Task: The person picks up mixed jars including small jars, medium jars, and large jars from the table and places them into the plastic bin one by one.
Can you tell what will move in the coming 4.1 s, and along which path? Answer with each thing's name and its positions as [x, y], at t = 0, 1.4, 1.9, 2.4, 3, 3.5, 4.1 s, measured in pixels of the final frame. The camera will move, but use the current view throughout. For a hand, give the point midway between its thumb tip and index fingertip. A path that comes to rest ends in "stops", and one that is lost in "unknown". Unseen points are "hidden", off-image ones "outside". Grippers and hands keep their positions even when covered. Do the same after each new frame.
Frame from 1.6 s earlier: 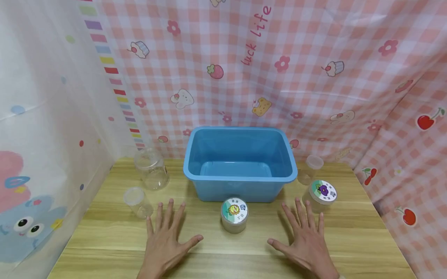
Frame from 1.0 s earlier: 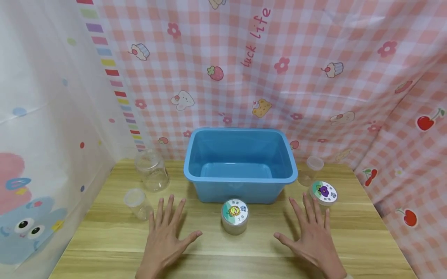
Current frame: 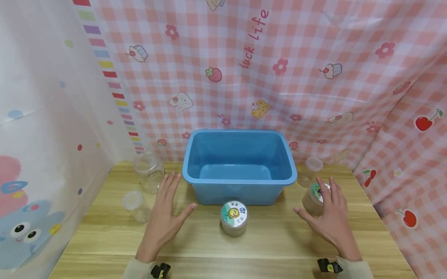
clear jar with purple flower lid: [316, 198] [320, 198] [320, 198] [319, 197] [321, 191] [324, 187] [325, 183]
left hand: [188, 188] [199, 183] stops
right hand: [302, 191] [321, 192] [317, 196] [316, 194] [317, 189] [319, 185] [321, 183]

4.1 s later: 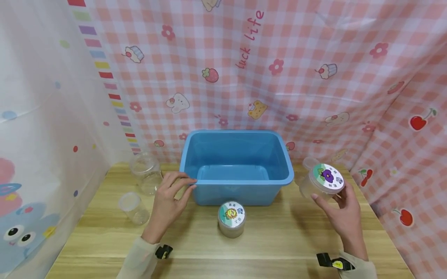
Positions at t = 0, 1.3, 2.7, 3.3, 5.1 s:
clear jar with purple flower lid: [322, 183] [316, 168] [274, 154] [248, 168] [248, 168]
right hand: [317, 183] [311, 167] [273, 154] [272, 155] [300, 152]

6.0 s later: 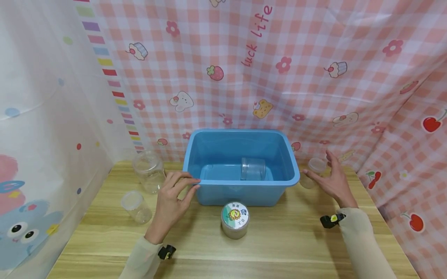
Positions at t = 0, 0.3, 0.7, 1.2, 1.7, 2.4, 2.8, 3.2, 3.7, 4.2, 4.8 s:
small clear jar with translucent lid: [313, 172] [313, 172] [313, 172] [313, 172] [315, 172] [317, 170] [318, 167] [317, 165] [317, 161] [316, 158] [313, 153]
right hand: [311, 159] [312, 159] [310, 162] [308, 166] [311, 165] [311, 162] [311, 160] [310, 158] [310, 155] [309, 151] [306, 148]

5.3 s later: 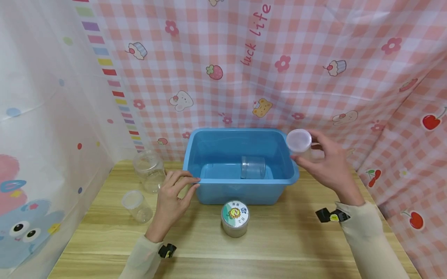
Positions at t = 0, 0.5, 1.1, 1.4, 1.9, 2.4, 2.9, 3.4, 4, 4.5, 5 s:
small clear jar with translucent lid: [298, 146] [282, 149] [275, 155] [222, 174] stops
left hand: [200, 181] [200, 181] [200, 181] [200, 181] [200, 181] [200, 181] [200, 181] [199, 181] [200, 181] [200, 185] [193, 193]
right hand: [292, 145] [278, 148] [270, 155] [268, 157] [269, 156] [270, 162] [270, 172] [271, 180] stops

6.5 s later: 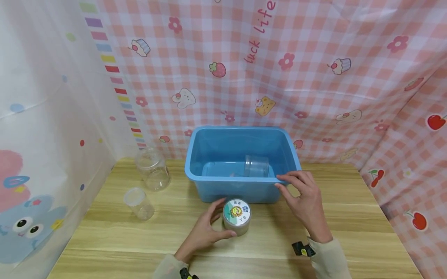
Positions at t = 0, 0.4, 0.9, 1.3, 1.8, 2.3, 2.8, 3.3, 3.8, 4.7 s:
clear jar with yellow sunflower lid: [237, 216] [237, 216] [237, 218] [237, 217] [239, 216] [236, 210] [227, 197] [215, 173] [209, 155] [208, 150]
left hand: [229, 211] [235, 213] [236, 213] [236, 213] [238, 212] [234, 206] [226, 195] [214, 173] [208, 156] [209, 150]

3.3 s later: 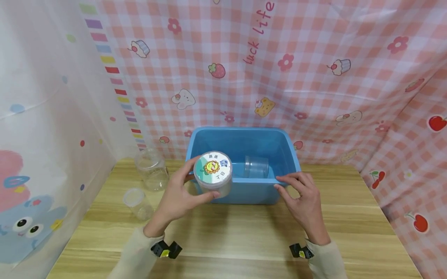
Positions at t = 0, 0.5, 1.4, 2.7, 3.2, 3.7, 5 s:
clear jar with yellow sunflower lid: [214, 174] [208, 156] [207, 150] [212, 174] stops
left hand: [213, 174] [207, 157] [208, 151] [185, 153] [172, 157] [158, 164] [142, 191]

